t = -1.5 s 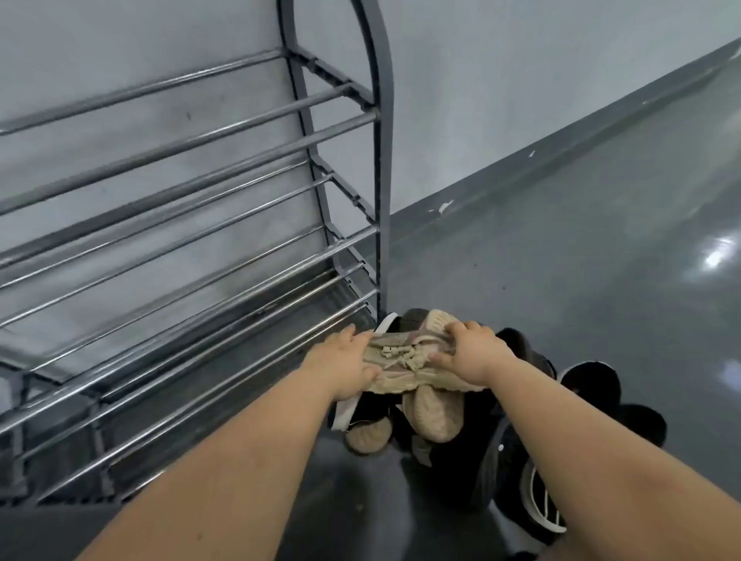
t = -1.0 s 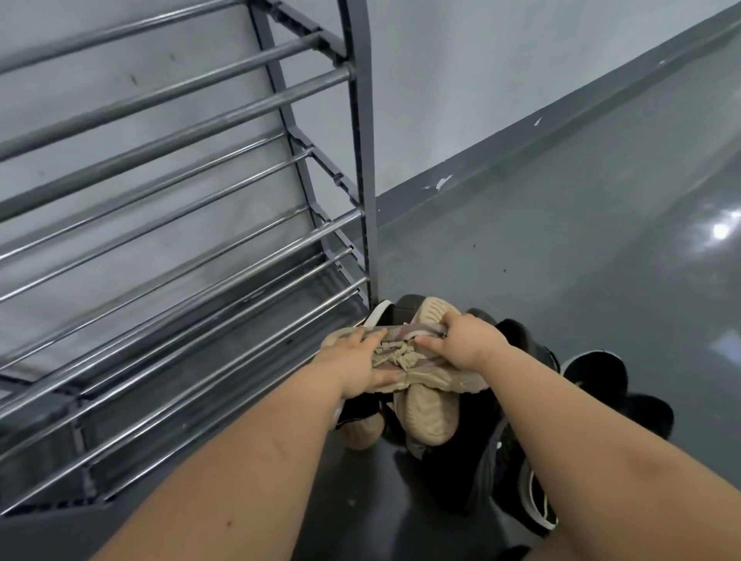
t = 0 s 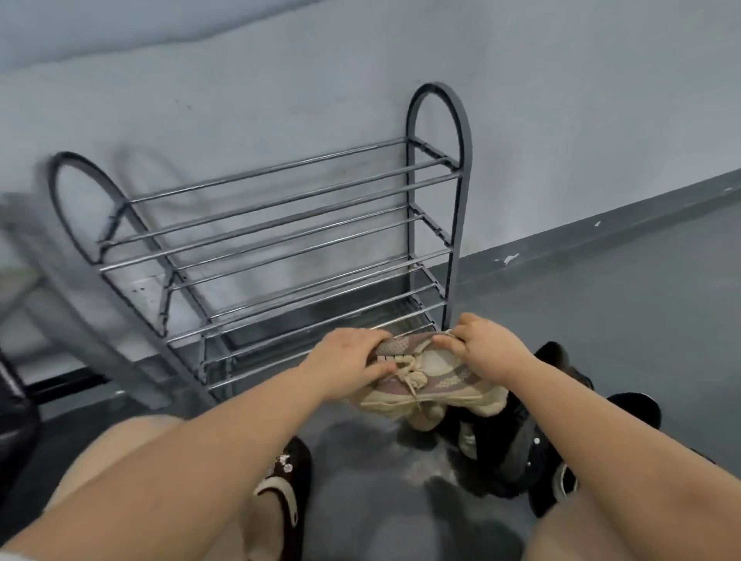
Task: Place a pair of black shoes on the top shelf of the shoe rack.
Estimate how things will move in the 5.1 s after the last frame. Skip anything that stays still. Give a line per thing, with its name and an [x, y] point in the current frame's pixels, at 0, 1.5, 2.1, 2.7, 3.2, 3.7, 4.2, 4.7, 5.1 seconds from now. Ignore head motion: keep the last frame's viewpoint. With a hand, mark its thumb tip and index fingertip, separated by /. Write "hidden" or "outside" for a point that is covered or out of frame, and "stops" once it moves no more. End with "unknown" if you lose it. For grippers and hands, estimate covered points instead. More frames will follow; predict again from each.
beige and mauve lace-up sneaker: [419, 372] [240, 471] stops
beige shoe with yellow stripe: [426, 416] [426, 416] [426, 416] [489, 366] [462, 367] [355, 351] [302, 386] [310, 415] [305, 457]
left hand: [399, 362]/[394, 334] [266, 488]/[255, 444] [372, 418]/[369, 376] [473, 389]/[456, 375] [443, 383]/[432, 374] [338, 406]/[316, 354] [281, 398]/[305, 418] [287, 427]/[301, 439] [283, 472]/[293, 477]
right hand: [433, 335]/[448, 351] [288, 474]/[300, 430] [442, 404]/[440, 362] [484, 402]/[494, 370] [456, 391]/[466, 374] [327, 355]/[362, 358] [293, 393]/[289, 401] [297, 427]/[302, 430] [303, 462]/[302, 465]

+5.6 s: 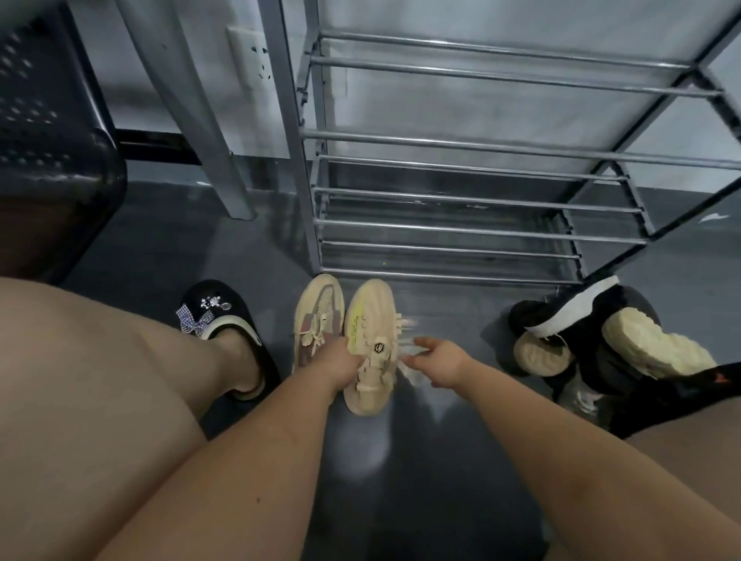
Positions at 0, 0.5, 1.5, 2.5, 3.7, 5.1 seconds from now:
beige shoe with yellow stripe: [370, 345] [374, 318] stops
black shoe with orange marks: [677, 399] [677, 399] [736, 428] [696, 394] [444, 339] [451, 395]
left hand: [363, 354]/[357, 344] [445, 379]/[445, 327] [650, 456]/[621, 408] [630, 379]/[621, 395] [436, 364]/[432, 366] [586, 361]/[585, 306]
right hand: [399, 357]/[416, 339] [481, 389]/[488, 335] [682, 454]/outside [666, 400]/[647, 399] [463, 350]/[451, 353] [674, 385]/[708, 328]

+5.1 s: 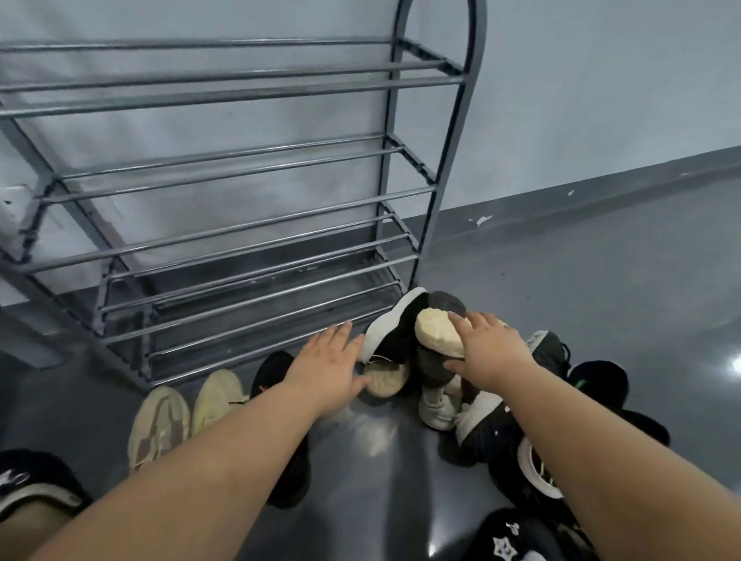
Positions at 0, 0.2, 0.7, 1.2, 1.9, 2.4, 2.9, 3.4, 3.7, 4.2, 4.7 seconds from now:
beige and mauve lace-up sneaker: [446, 332] [456, 330] [460, 335] [467, 334] [312, 323] [267, 341] [291, 354] [298, 384] [308, 393] [328, 394] [339, 408]
left hand: [372, 370]/[364, 324] [401, 343]/[389, 307] [434, 321]/[414, 305] [440, 328]/[428, 312] [273, 315]/[270, 270] [238, 371]/[245, 308] [253, 376]/[269, 384] [276, 405]/[282, 408] [286, 412]/[293, 413] [313, 405]/[318, 413] [318, 405]/[310, 400]
right hand: [442, 360]/[449, 306] [455, 332]/[462, 295] [440, 317]/[450, 299] [439, 311]/[453, 306] [286, 295]/[299, 283] [245, 310]/[246, 338] [274, 382]/[290, 353] [295, 405]/[290, 391] [305, 413]/[302, 400] [330, 404]/[327, 396] [333, 399]/[348, 386]

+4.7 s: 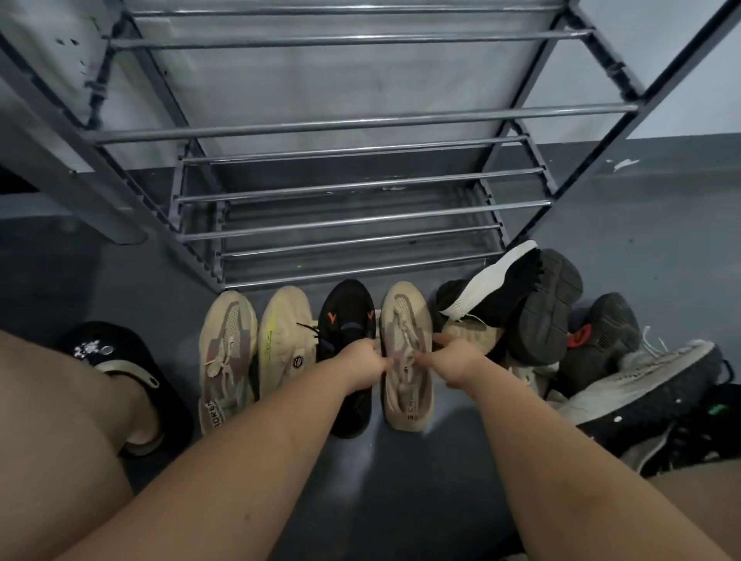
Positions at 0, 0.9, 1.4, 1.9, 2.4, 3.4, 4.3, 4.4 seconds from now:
beige and mauve lace-up sneaker: [406, 355] [409, 376] stops
black and green sneaker with white sole: [493, 286] [493, 286] [493, 286] [490, 284] [445, 278] [415, 362] [391, 366] [387, 342]
left hand: [397, 358]/[384, 346] [415, 382]/[412, 320] [458, 324]/[442, 278] [482, 303]/[463, 278] [432, 278]/[421, 264] [332, 348]/[348, 350] [363, 372]/[363, 393] [352, 355]/[358, 371]
right hand: [413, 354]/[427, 340] [472, 380]/[480, 315] [500, 321]/[509, 271] [480, 290]/[482, 250] [435, 269]/[445, 248] [438, 356]/[464, 338] [416, 334]/[447, 280] [417, 322]/[477, 254]

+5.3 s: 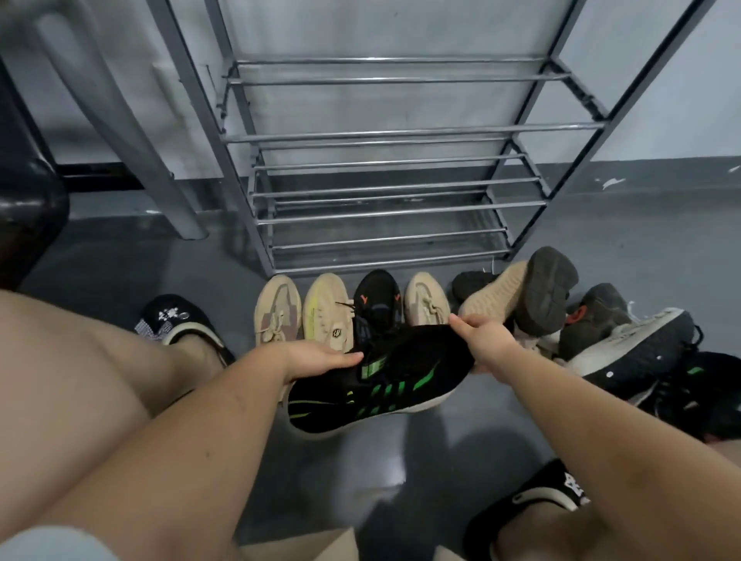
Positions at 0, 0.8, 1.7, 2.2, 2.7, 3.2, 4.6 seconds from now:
black and green sneaker with white sole: [380, 381] [355, 439] stops
black shoe with orange marks: [544, 290] [544, 290] [544, 290] [542, 286] [482, 260] [392, 258] [449, 349]
left hand: [369, 357]/[354, 373] [398, 354]/[393, 313] [528, 315]/[505, 291] [536, 292]/[517, 278] [467, 265]/[439, 235] [381, 266]/[380, 247] [438, 372]/[444, 350]
right hand: [447, 316]/[444, 326] [425, 353]/[431, 313] [547, 313]/[564, 296] [562, 282]/[569, 287] [478, 243]/[485, 255] [415, 255]/[401, 264] [463, 342]/[458, 364]

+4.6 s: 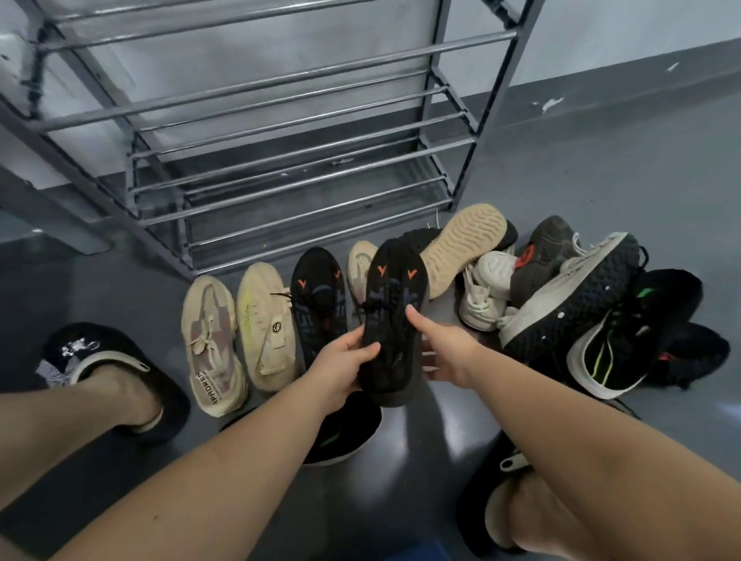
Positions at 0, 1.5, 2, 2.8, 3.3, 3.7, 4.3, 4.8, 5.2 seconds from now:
black shoe with orange marks: [320, 307] [309, 305] [309, 259] outside outside hidden outside outside outside
black shoe with orange marks: [394, 320] [377, 297] [410, 249] [380, 12] [305, 7] outside outside outside outside
left hand: [380, 349]/[386, 324] [316, 339]/[318, 332] [314, 294]/[316, 296] [123, 64]/[154, 80] outside/[3, 77] unknown
right hand: [401, 313]/[402, 336] [383, 303]/[385, 309] [419, 261]/[420, 271] outside/[400, 58] outside/[320, 57] unknown

